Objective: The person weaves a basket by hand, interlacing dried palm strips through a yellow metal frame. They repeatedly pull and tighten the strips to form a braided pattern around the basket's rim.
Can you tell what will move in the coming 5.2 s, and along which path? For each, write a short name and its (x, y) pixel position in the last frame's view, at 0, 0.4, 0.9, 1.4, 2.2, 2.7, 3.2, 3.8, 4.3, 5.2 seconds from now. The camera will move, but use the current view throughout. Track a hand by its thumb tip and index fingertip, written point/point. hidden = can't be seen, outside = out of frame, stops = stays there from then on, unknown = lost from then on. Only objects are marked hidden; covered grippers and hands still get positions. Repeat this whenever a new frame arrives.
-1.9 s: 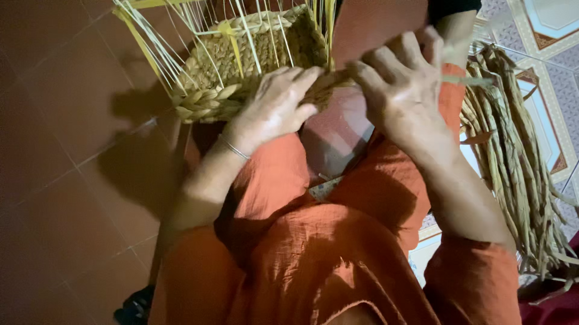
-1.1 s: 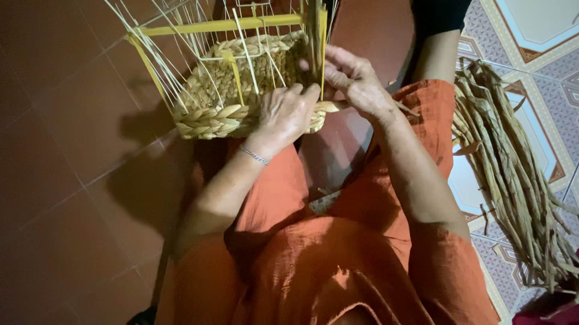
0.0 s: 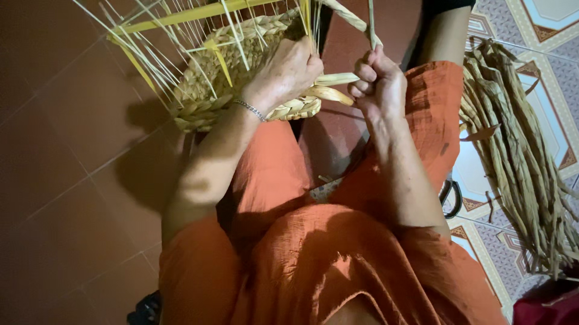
dried palm strip: (362, 27) (382, 43) (266, 168) (196, 89) (323, 158) (287, 169) (265, 169) (221, 65) (254, 44) (203, 80)
left hand: (312, 55)/(306, 57) (317, 59)/(307, 65) (291, 120)/(305, 96) (257, 87)/(291, 100) (318, 143)/(325, 133) (314, 61)/(308, 36) (275, 102)/(281, 94) (248, 131)/(272, 144) (299, 59)/(294, 66) (261, 95)/(258, 93)
right hand: (382, 46)/(374, 60) (380, 60)/(374, 65) (311, 162)/(315, 142) (333, 77)/(331, 81) (325, 49)/(334, 37) (318, 63)/(315, 72) (318, 56)/(320, 52) (307, 83)/(301, 69) (311, 84)/(309, 70) (300, 63)/(315, 77)

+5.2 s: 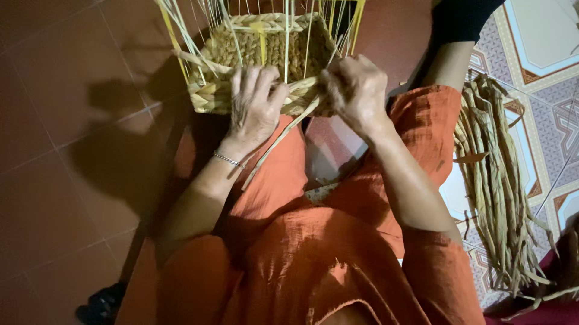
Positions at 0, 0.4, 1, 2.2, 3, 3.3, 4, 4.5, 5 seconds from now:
woven basket on yellow metal frame: (267, 56) (268, 56) (271, 62) (282, 59) (287, 60) (293, 60) (325, 72) (321, 57) (311, 57)
dried palm strip: hidden hidden hidden hidden hidden hidden (498, 180) (445, 130) (204, 109)
left hand: (284, 93)/(281, 91) (307, 122)/(301, 92) (303, 78)/(314, 62) (277, 74)/(273, 77) (281, 79)/(276, 81) (286, 97)/(285, 93) (279, 105)/(270, 108) (314, 127)/(327, 116) (144, 106)/(160, 62)
right hand: (326, 68)/(337, 83) (328, 63)/(328, 54) (330, 75)/(333, 75) (362, 69)/(358, 67) (349, 60)/(354, 50) (356, 71)/(365, 56) (506, 158)/(506, 158) (466, 146)/(466, 146) (370, 97)/(368, 100)

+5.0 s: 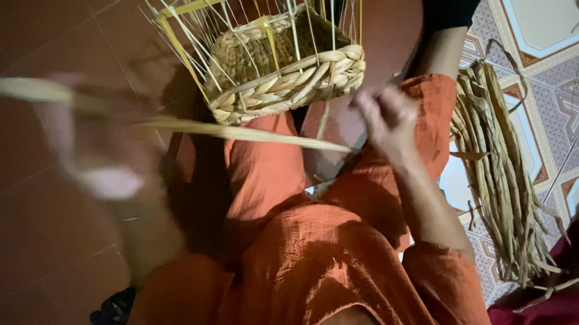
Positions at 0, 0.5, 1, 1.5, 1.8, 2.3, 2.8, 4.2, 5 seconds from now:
woven basket on yellow metal frame: (280, 63) (243, 55) (247, 45) (249, 45) (251, 47) (249, 46) (253, 45) (231, 52) (253, 54)
dried palm strip: (172, 125) (193, 87) (211, 114) (211, 114) (201, 118) (203, 134) (272, 144) (189, 49) (294, 18)
left hand: (105, 128)/(120, 81) (223, 85)/(214, 70) (306, 64)/(303, 59) (303, 87)/(296, 67) (290, 98)/(285, 91) (289, 81)/(293, 69) (275, 80)/(291, 87) (271, 85)/(268, 74) (275, 60)/(273, 50)
right hand: (356, 95)/(354, 98) (317, 54)/(318, 50) (327, 65)/(324, 66) (314, 49)/(321, 29) (302, 84)/(295, 55) (308, 61)/(307, 52) (306, 51)/(304, 55) (291, 77)/(295, 71) (273, 82)/(285, 70)

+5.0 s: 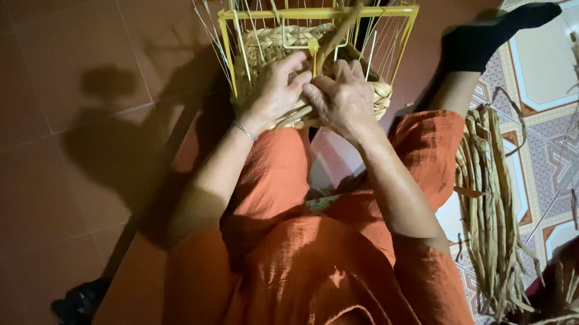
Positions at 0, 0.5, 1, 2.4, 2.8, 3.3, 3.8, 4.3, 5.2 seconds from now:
dried palm strip: (335, 38) (341, 49) (373, 50) (206, 118) (219, 114) (200, 133) (218, 100) (246, 160) (272, 135)
left hand: (307, 73)/(307, 63) (289, 89)/(296, 59) (303, 83)/(304, 74) (259, 120)/(256, 115) (287, 126)/(286, 108) (270, 72)/(277, 69) (293, 100)/(298, 94) (303, 122)/(302, 107) (264, 98)/(254, 96)
right hand: (305, 94)/(317, 84) (324, 79)/(324, 56) (315, 84)/(322, 76) (319, 78)/(324, 74) (319, 109)/(307, 87) (317, 88)/(311, 81) (321, 92)/(314, 76) (300, 81)/(306, 85) (360, 65)/(367, 55)

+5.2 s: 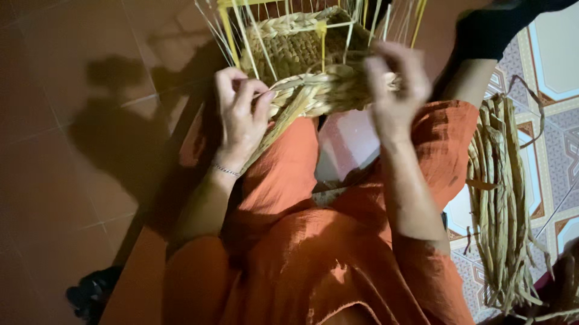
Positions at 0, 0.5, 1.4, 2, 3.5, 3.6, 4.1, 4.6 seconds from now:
woven basket on yellow metal frame: (315, 56) (324, 58) (324, 51) (340, 55) (327, 59) (330, 50) stops
dried palm strip: hidden hidden hidden hidden (469, 147) (471, 128) (307, 144) (165, 108)
left hand: (270, 92)/(260, 89) (270, 83)/(261, 84) (276, 71)/(268, 72) (281, 74)/(275, 74) (266, 90)/(259, 69) (267, 90)/(264, 76) (205, 95)/(219, 92) (190, 43)/(189, 47)
right hand: (370, 59)/(377, 47) (401, 77)/(401, 68) (347, 107)/(360, 56) (345, 103)/(359, 60) (488, 125)/(488, 127) (471, 128)/(472, 127) (319, 112)/(316, 107) (325, 67)/(327, 63)

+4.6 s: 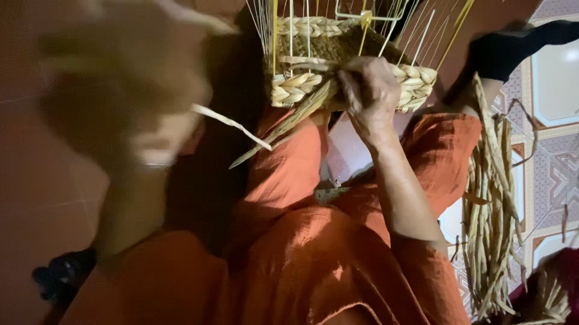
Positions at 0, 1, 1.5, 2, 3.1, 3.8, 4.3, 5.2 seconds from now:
dried palm strip: (285, 125) (319, 106) (295, 89) hidden hidden hidden hidden hidden
dried palm strip: (185, 95) (234, 77) (199, 66) (239, 28) (203, 103) (264, 81) (247, 80) (271, 45)
left hand: (220, 30)/(219, 34) (321, 92)/(323, 67) (278, 101)/(266, 91) (295, 65)/(298, 56) (298, 88)/(285, 54) (273, 87)/(259, 75) (262, 77)/(263, 77) (268, 48)/(281, 58)
right hand: (343, 72)/(347, 68) (344, 57)/(359, 47) (332, 85)/(327, 61) (338, 74)/(343, 72) (322, 86)/(320, 72) (317, 59)/(333, 47) (306, 79)/(307, 61) (314, 75)/(322, 66)

